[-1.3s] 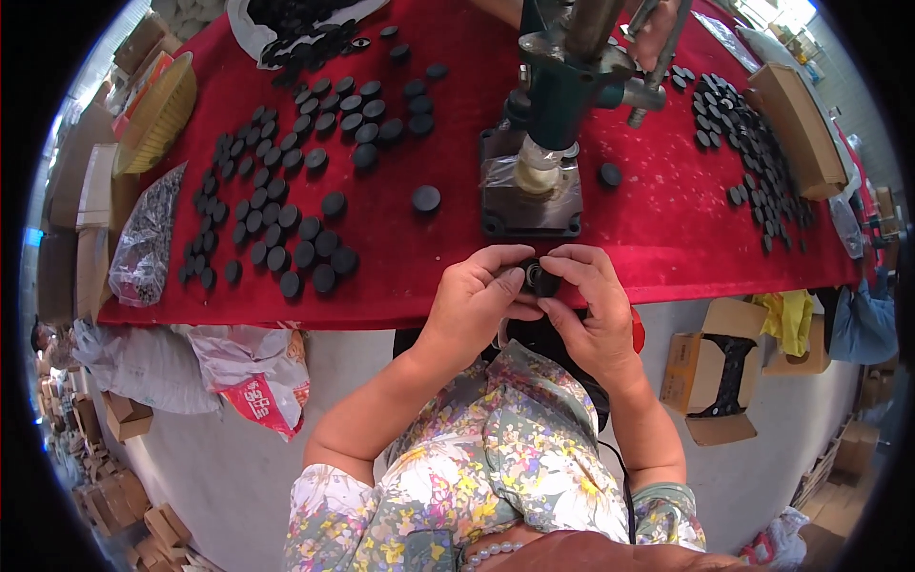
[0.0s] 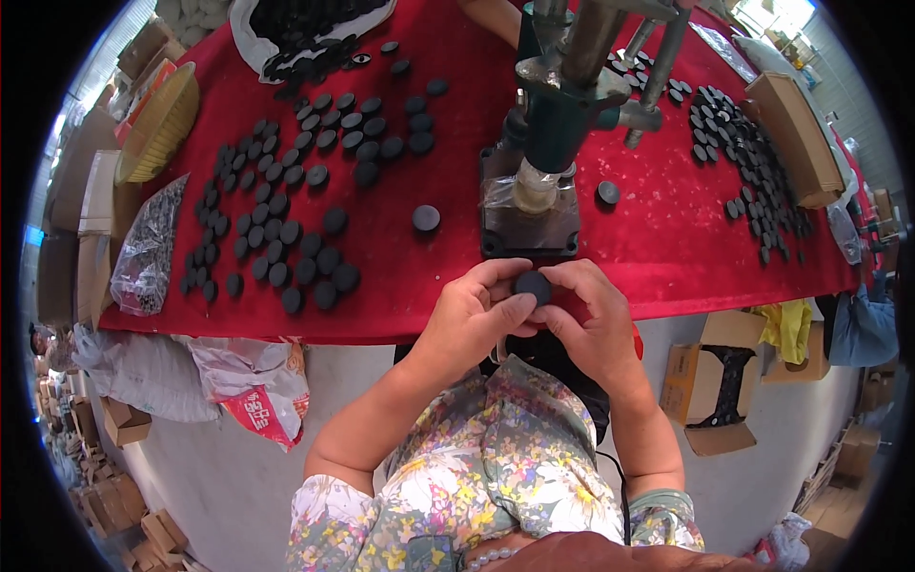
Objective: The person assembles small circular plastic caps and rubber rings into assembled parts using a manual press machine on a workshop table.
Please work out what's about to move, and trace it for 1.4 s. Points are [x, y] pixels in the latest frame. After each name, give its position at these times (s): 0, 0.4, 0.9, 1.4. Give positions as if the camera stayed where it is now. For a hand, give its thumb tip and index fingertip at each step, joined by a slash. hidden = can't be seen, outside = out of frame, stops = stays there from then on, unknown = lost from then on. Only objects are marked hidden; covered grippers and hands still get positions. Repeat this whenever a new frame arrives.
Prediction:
black round plastic cap: [532, 287] [525, 271] [528, 272] [545, 256]
left hand: [525, 295]/[527, 265] [524, 281]/[524, 242] [528, 281]/[527, 238] [545, 281]/[541, 242]
right hand: [546, 312]/[548, 273] [540, 296]/[541, 254] [548, 277]/[537, 260] [561, 236]/[548, 245]

